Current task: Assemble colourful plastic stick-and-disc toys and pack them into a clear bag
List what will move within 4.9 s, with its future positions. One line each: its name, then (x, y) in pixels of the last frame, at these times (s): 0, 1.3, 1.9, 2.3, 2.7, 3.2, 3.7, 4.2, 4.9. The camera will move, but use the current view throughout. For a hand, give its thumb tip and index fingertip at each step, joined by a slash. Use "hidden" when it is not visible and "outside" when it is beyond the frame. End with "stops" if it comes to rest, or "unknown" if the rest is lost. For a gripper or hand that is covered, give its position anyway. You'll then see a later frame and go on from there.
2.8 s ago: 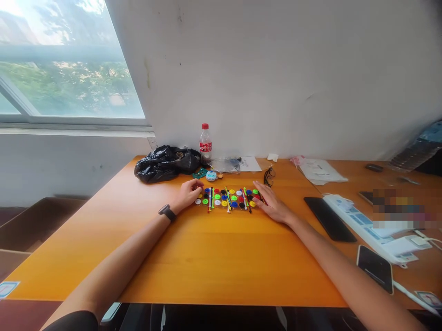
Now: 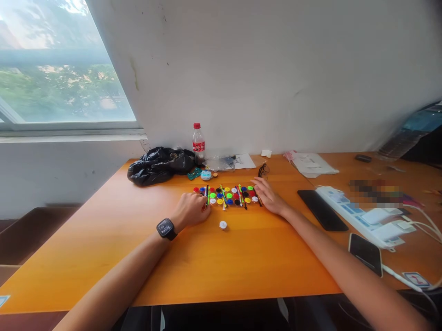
white plastic disc: (223, 224) (223, 224) (229, 218) stops
white plastic stick: hidden (229, 206) (232, 200) (227, 207) (229, 214) (229, 215) hidden hidden (227, 218)
left hand: (208, 205)/(202, 209) (219, 211)/(217, 215) (228, 220)/(214, 218) (225, 214)/(226, 213) (227, 220)/(233, 218) (227, 220)/(228, 222) (229, 222)/(229, 226) (229, 227)/(231, 224) (192, 182)/(196, 183)
right hand: (256, 187)/(248, 181) (232, 207)/(230, 207) (238, 200)/(242, 208) (233, 208)/(238, 216) (232, 215)/(237, 222) (231, 216)/(233, 220) (231, 217)/(236, 220) (232, 217)/(235, 221) (236, 202)/(236, 210)

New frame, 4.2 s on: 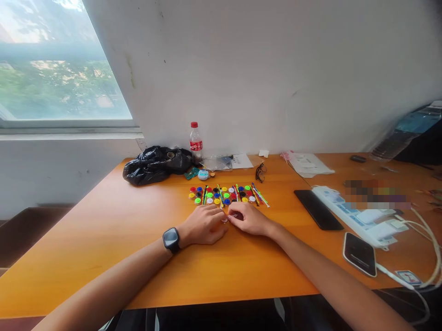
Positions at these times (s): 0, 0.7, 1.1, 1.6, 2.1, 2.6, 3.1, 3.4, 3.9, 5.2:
left hand: (226, 228)/(228, 224) (189, 182)/(193, 183) (189, 190)/(189, 192) (192, 192)/(192, 194) (201, 197)/(196, 201) (201, 201)/(198, 201) (200, 201)/(198, 202) (201, 202)/(199, 203) (200, 199)/(199, 200) (206, 204)/(202, 202)
right hand: (229, 217)/(232, 221) (233, 202)/(234, 210) (234, 204)/(233, 210) (232, 207)/(233, 214) (232, 208)/(233, 215) (232, 207)/(233, 215) (232, 208)/(233, 216) (232, 209)/(232, 215) (230, 213)/(229, 215) (227, 219)/(228, 218)

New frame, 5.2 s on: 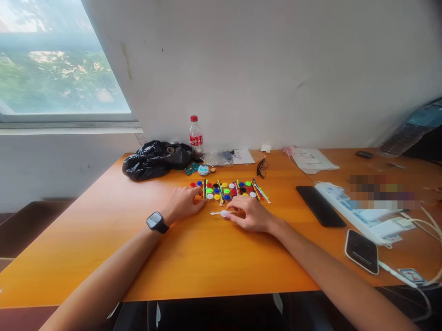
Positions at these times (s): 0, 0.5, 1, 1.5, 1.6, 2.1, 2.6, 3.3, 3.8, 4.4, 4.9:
white plastic disc: (224, 213) (224, 213) (224, 213) (224, 214) (225, 214) (240, 215) (250, 210) hidden hidden hidden hidden
white plastic stick: (222, 213) (222, 213) (223, 213) (223, 214) (224, 214) (238, 214) (247, 210) (253, 210) (258, 210) hidden hidden
green plastic stick: hidden hidden hidden hidden hidden hidden (214, 191) (232, 202) (219, 205) (223, 212) (222, 215)
left hand: (206, 199)/(202, 197) (203, 196)/(205, 195) (204, 193)/(206, 190) (205, 193)/(205, 195) (205, 193)/(205, 194) (203, 192)/(203, 193) (210, 196)/(211, 197) (219, 211)/(225, 210) (221, 214)/(216, 210) (221, 219)/(225, 216) (223, 219)/(223, 218)
right hand: (227, 215)/(228, 213) (227, 215)/(228, 214) (227, 215)/(226, 214) (226, 216)/(224, 216) (227, 216)/(226, 216) (241, 216)/(243, 214) (248, 209)/(246, 201) (233, 205)/(229, 206) (227, 211)/(238, 222) (228, 216)/(234, 224) (228, 217)/(233, 223)

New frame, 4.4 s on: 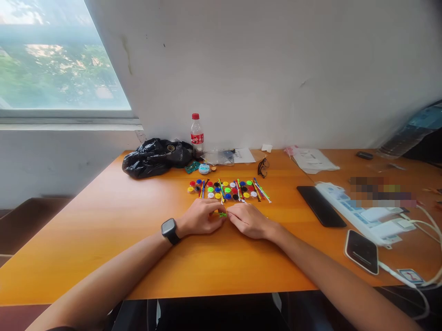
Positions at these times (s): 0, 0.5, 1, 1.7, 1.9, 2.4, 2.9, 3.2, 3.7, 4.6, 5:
white plastic stick: hidden hidden hidden hidden hidden hidden hidden (255, 211) (254, 210) (242, 212) (243, 213)
left hand: (222, 218)/(225, 215) (224, 218)/(224, 217) (224, 217)/(225, 220) (224, 217)/(220, 222) (225, 217)/(219, 222) (225, 217)/(222, 213) (219, 202)/(220, 202) (215, 198)/(218, 200) (215, 196)/(217, 201) (215, 196)/(217, 200) (220, 200)/(217, 207)
right hand: (229, 215)/(234, 223) (229, 216)/(233, 222) (229, 215)/(232, 219) (230, 214)/(229, 220) (229, 214)/(231, 221) (229, 210)/(226, 211) (239, 192)/(237, 202) (243, 199)/(256, 203) (250, 212)/(257, 210) (247, 207)/(248, 203) (244, 214)/(247, 210)

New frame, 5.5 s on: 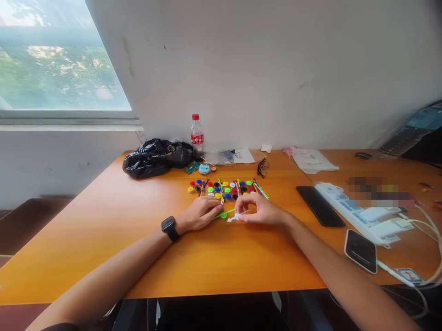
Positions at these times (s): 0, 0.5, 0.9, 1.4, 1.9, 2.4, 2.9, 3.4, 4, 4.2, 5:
white plastic disc: (238, 216) (224, 224) (229, 216) (267, 175) (281, 184) hidden hidden hidden hidden hidden hidden
white plastic stick: (237, 217) (224, 223) (227, 215) (265, 171) (280, 180) (285, 182) hidden hidden hidden hidden hidden
green plastic disc: (223, 215) (224, 217) (232, 216) (270, 177) hidden hidden hidden hidden hidden hidden (292, 194)
green plastic stick: (226, 213) (219, 218) (229, 216) (267, 175) hidden hidden hidden hidden (293, 193) stops
blue plastic disc: (199, 182) (199, 182) (199, 182) hidden hidden hidden hidden hidden (224, 224) stops
left hand: (224, 206)/(218, 218) (216, 197)/(220, 200) (218, 198)/(221, 202) (209, 192)/(211, 190) (198, 183)/(200, 178) (202, 185)/(204, 183) (202, 185)/(204, 184) (201, 183)/(202, 179) (229, 230)/(233, 220) (227, 221)/(228, 213) (189, 183)/(194, 181)
right hand: (237, 219)/(239, 216) (224, 228)/(220, 221) (226, 221)/(229, 218) (261, 176)/(263, 178) (277, 184)/(282, 185) (279, 186)/(285, 182) (273, 178)/(273, 179) (262, 180)/(265, 180) (258, 182)/(260, 183) stops

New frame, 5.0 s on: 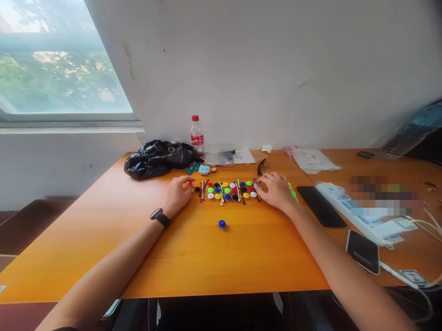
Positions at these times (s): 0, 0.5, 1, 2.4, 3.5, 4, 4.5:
blue plastic stick: (204, 190) (204, 190) (204, 190) (204, 184) (229, 205) (227, 205) (230, 215)
left hand: (189, 184)/(194, 182) (193, 182)/(194, 176) (198, 183)/(197, 181) (203, 189)/(202, 189) (223, 203)/(223, 204) (224, 229)/(230, 193) (231, 233)/(232, 220)
right hand: (256, 185)/(258, 185) (255, 187)/(256, 186) (255, 187)/(256, 187) (255, 187)/(257, 187) (239, 199)/(239, 202) (237, 198)/(241, 208) (233, 214)/(239, 223)

